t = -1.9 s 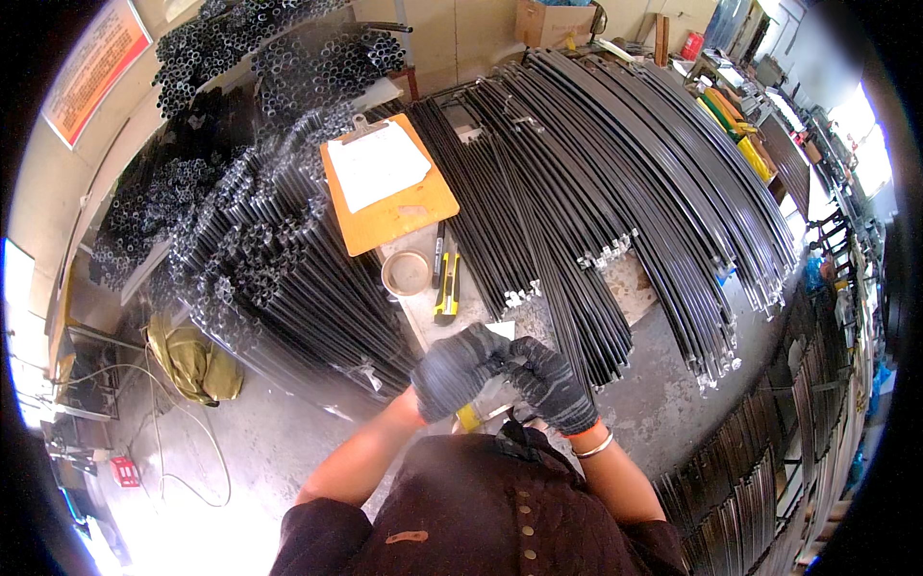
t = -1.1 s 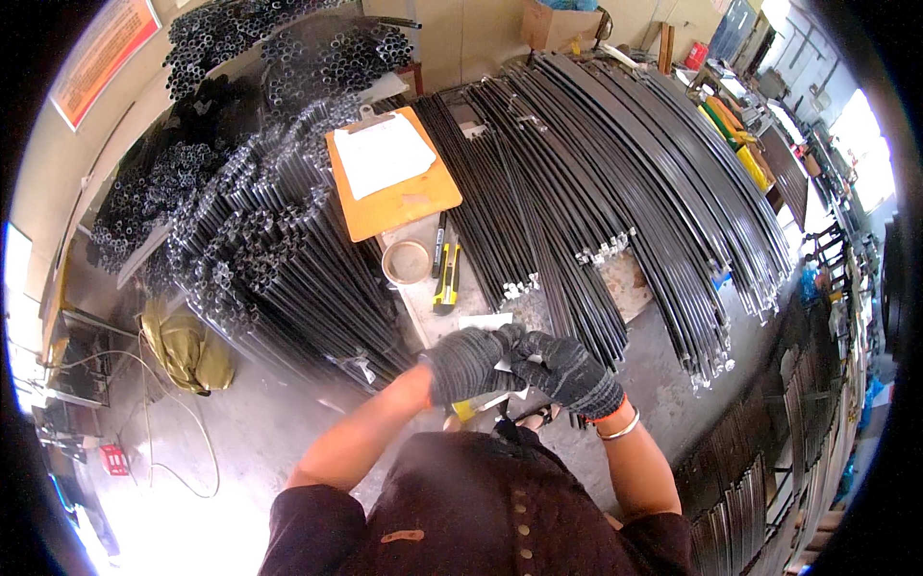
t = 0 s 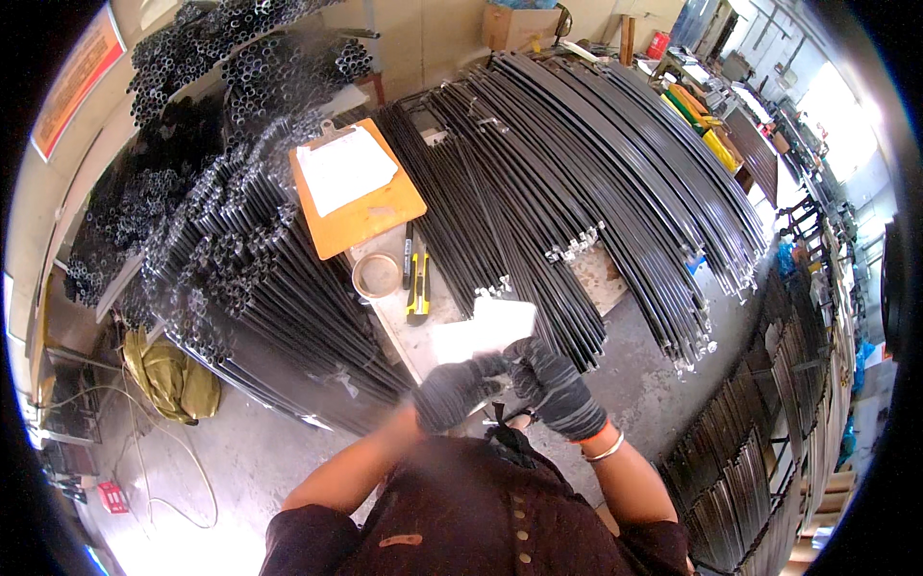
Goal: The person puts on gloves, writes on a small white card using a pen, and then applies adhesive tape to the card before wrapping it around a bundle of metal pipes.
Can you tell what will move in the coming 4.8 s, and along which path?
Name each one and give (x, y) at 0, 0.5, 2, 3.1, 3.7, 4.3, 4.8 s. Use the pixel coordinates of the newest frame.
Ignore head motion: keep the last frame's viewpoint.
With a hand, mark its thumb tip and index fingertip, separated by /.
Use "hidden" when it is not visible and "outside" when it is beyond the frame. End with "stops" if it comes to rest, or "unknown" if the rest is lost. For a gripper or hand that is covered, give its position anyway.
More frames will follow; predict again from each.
small white card with writing: (503, 323) (484, 377) (491, 303) (499, 300) (496, 296) (510, 367) (488, 408)
left hand: (499, 384)/(500, 369) (490, 355)/(484, 347) (474, 344)/(473, 340) (484, 333)/(479, 330) (490, 322)/(489, 319) (435, 306)/(428, 293) (477, 370)/(507, 366)
right hand: (519, 377)/(514, 358) (497, 367)/(499, 345) (494, 352)/(500, 342) (502, 354)/(505, 341) (511, 345)/(527, 294) (507, 379)/(506, 359) (494, 403)/(489, 400)

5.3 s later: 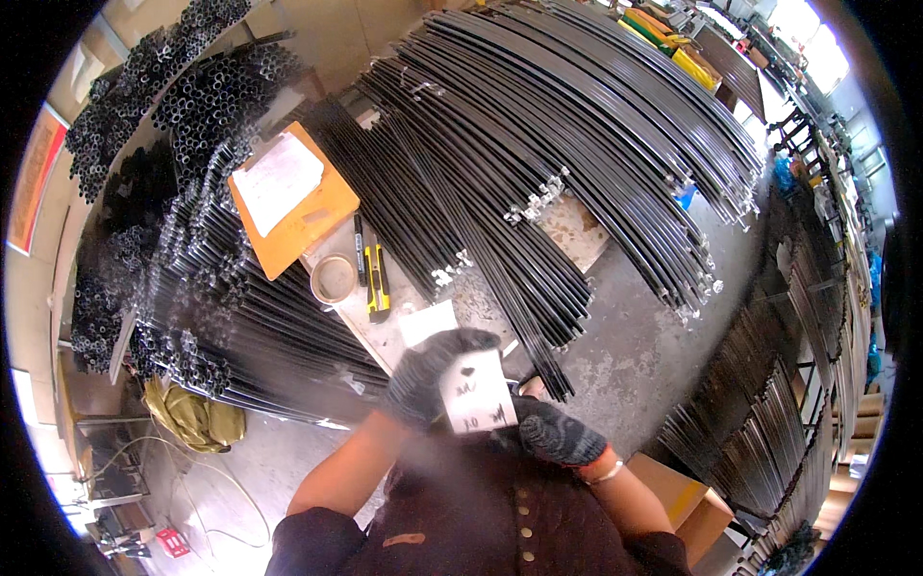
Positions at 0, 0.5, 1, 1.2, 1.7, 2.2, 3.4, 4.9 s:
small white card with writing: (477, 392) (497, 351) (492, 326) (489, 329) (524, 338) (515, 360) (481, 346) (456, 379)
small bundle of thin black pipes: (473, 248) (473, 248) (473, 248) (473, 248) (474, 243) (471, 245) (429, 243) (426, 273)
left hand: (458, 339)/(487, 342) (478, 323)/(488, 310) (470, 295)/(479, 290) (469, 297)/(480, 290) (490, 293)/(498, 290) (518, 301)/(533, 294) (483, 311)/(483, 312) (479, 324)/(478, 338)
right hand: (520, 417)/(504, 408) (513, 325)/(510, 307) (499, 307)/(495, 287) (494, 315)/(489, 296) (529, 300)/(519, 283) (516, 297)/(493, 307) (500, 326)/(490, 307) (485, 355)/(493, 336)

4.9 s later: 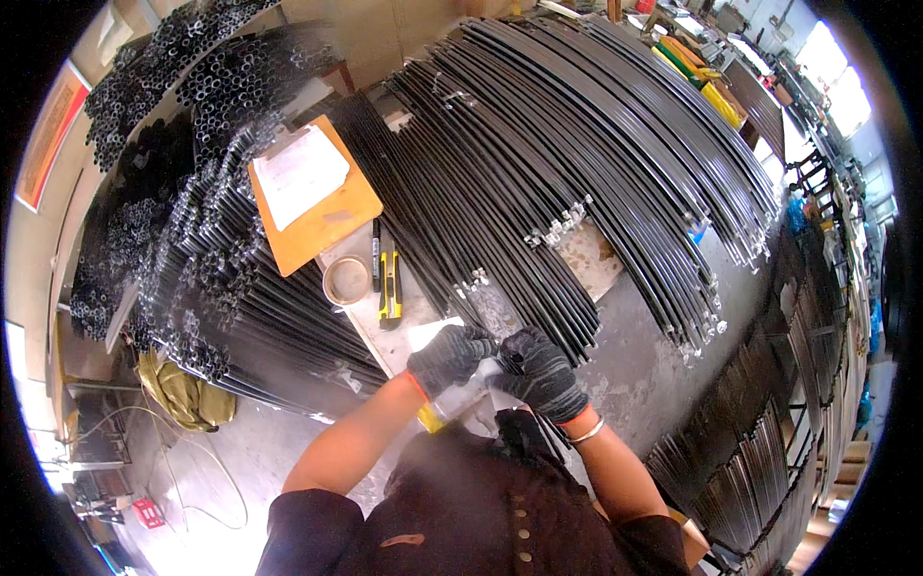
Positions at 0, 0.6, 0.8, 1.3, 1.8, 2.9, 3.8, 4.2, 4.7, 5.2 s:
small white card with writing: (464, 393) (504, 387) (495, 382) (494, 394) (489, 394) (491, 400) (491, 400) (486, 394) stops
small bundle of thin black pipes: (450, 285) (450, 285) (450, 285) (450, 285) (449, 302) stops
left hand: (495, 342)/(491, 355) (502, 346)/(494, 344) (457, 345)/(455, 343) (497, 353)/(502, 358) (489, 366)/(494, 364) (491, 370)/(490, 354) (494, 368)/(494, 366) (487, 368)/(491, 368) (486, 368)/(484, 363) (465, 360)/(458, 360)
right hand: (496, 374)/(507, 356) (556, 328)/(552, 347) (572, 310)/(573, 331) (521, 344)/(522, 367) (514, 350)/(508, 334) (502, 367)/(496, 355) (502, 373)/(500, 355) (508, 374)/(508, 361) (499, 369)/(503, 363) (506, 375)/(515, 368)

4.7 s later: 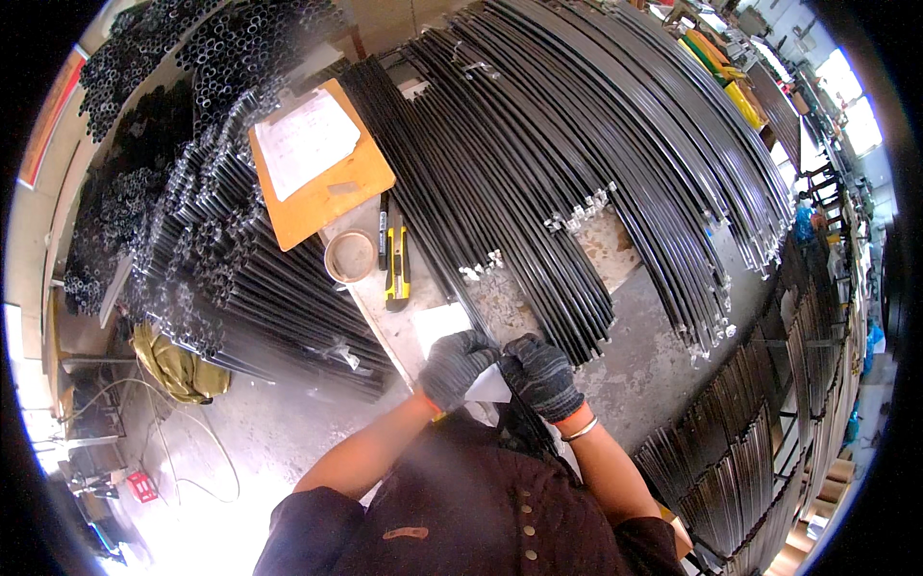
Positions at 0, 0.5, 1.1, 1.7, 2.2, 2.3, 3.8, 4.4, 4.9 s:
small white card with writing: (487, 386) (483, 382) (492, 377) (465, 502) hidden hidden (311, 422) hidden hidden
small bundle of thin black pipes: (456, 288) (456, 288) (466, 244) (356, 394) (360, 457) (347, 467) (307, 437) (234, 366) (223, 358)
left hand: (491, 356)/(490, 350) (470, 346)/(462, 345) (482, 352)/(471, 324) (353, 385)/(363, 379) (376, 454)/(371, 438) (351, 463)/(350, 454) (301, 440)/(305, 439) (255, 385)/(248, 377) (260, 373)/(246, 356)
right hand: (506, 359)/(510, 352) (512, 364)/(521, 357) (508, 424)/(515, 413) (522, 456)/(520, 440) (345, 529)/(309, 496) (381, 445)/(371, 418) (445, 400)/(440, 390) (445, 407)/(441, 389) (301, 379)/(294, 346)

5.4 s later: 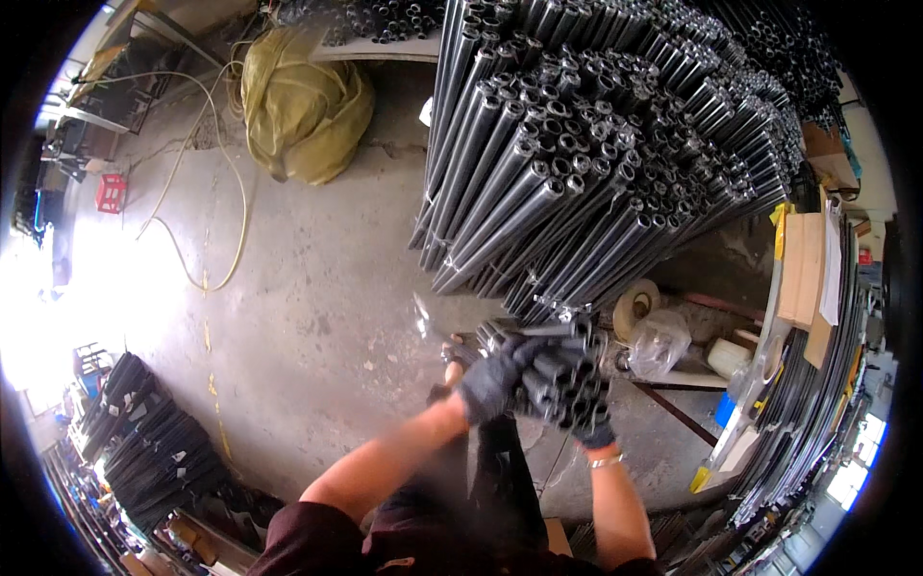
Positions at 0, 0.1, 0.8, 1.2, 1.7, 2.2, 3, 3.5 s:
tied bundle of thick metal pipes: (545, 372) (537, 389) (546, 263) (546, 263) (546, 263) (546, 263) hidden hidden
left hand: (530, 395)/(544, 333) (525, 414)/(540, 358) (507, 277)/(501, 243) (486, 316)/(487, 298) (489, 303)/(482, 292) (500, 302)/(487, 285) (648, 433)/(648, 417) (718, 471)/(734, 452)
right hand: (571, 383)/(563, 356) (551, 394)/(546, 368) (556, 348)/(593, 313) (564, 474)/(577, 457) (554, 480)/(564, 465) (548, 496)/(554, 487) (602, 519)/(608, 512) (737, 487)/(748, 481)

